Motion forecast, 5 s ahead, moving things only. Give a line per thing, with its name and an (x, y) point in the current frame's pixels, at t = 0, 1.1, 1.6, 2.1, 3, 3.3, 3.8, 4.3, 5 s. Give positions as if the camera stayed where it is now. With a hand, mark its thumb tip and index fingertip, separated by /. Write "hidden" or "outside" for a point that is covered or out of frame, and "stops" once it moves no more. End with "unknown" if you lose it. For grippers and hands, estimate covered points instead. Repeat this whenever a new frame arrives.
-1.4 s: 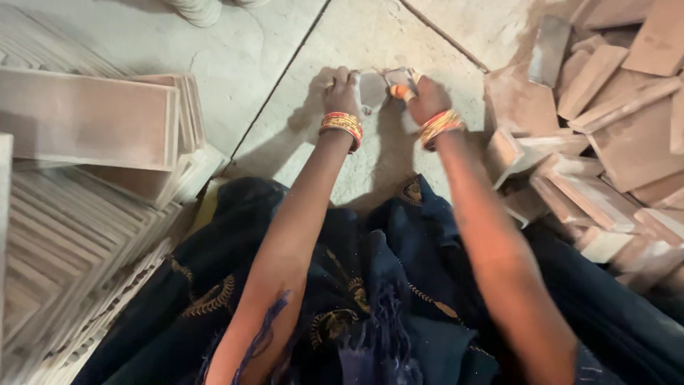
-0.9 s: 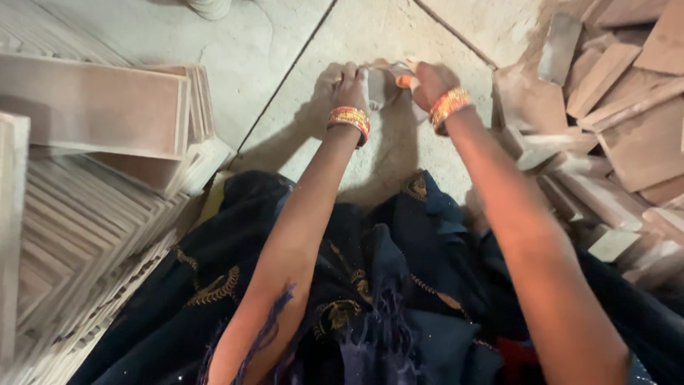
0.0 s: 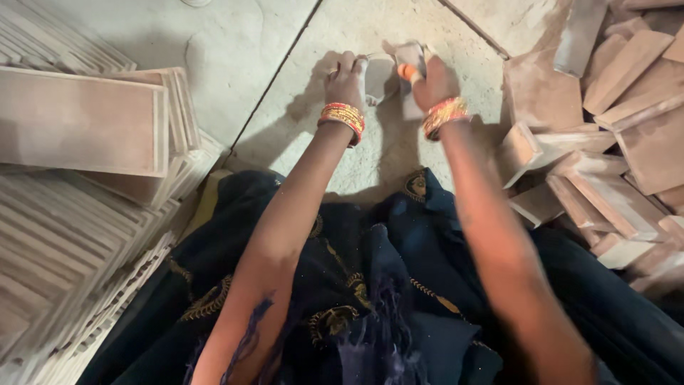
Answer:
grey sanding block: (411, 77) (400, 113) (415, 68) (409, 71) (402, 62) (395, 105) (408, 94) (412, 77) (413, 76)
left hand: (380, 93)/(372, 44) (380, 95)/(371, 43) (383, 89)/(372, 42) (369, 102)/(361, 42) (364, 102)/(381, 38) (372, 94)/(380, 23) (373, 92)/(381, 37) (379, 93)/(375, 39) (357, 40)/(359, 56)
right hand: (397, 55)/(416, 55) (392, 81)/(411, 83) (399, 47)/(418, 46) (379, 48)/(404, 37) (392, 51)/(402, 46) (391, 87)/(406, 79) (390, 71)/(408, 73) (390, 53)/(410, 52) (393, 43)/(414, 44)

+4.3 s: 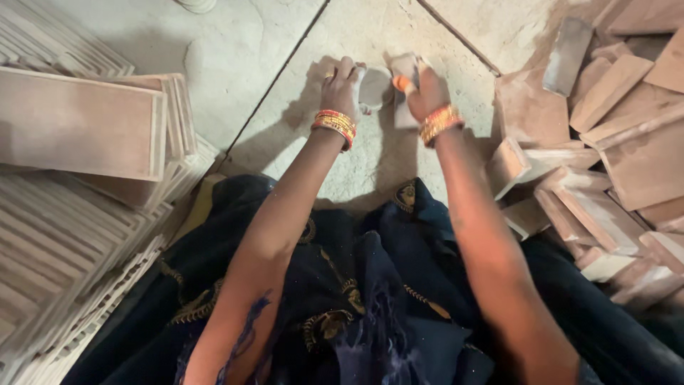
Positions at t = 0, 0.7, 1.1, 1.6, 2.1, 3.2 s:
small round stone dish: (371, 88) (370, 83) (371, 85) (371, 85) (368, 77) (401, 99)
grey sanding block: (406, 90) (407, 89) (388, 124) (405, 95) (376, 127) (422, 85)
left hand: (374, 104)/(372, 52) (354, 52)/(356, 67) (378, 100)/(355, 63) (378, 113)/(357, 64) (374, 109)/(352, 69) (409, 90)/(412, 84)
right hand: (385, 66)/(405, 66) (389, 56)/(409, 58) (386, 102)/(406, 96) (388, 66)/(405, 71) (370, 98)/(380, 110) (425, 100)/(421, 93)

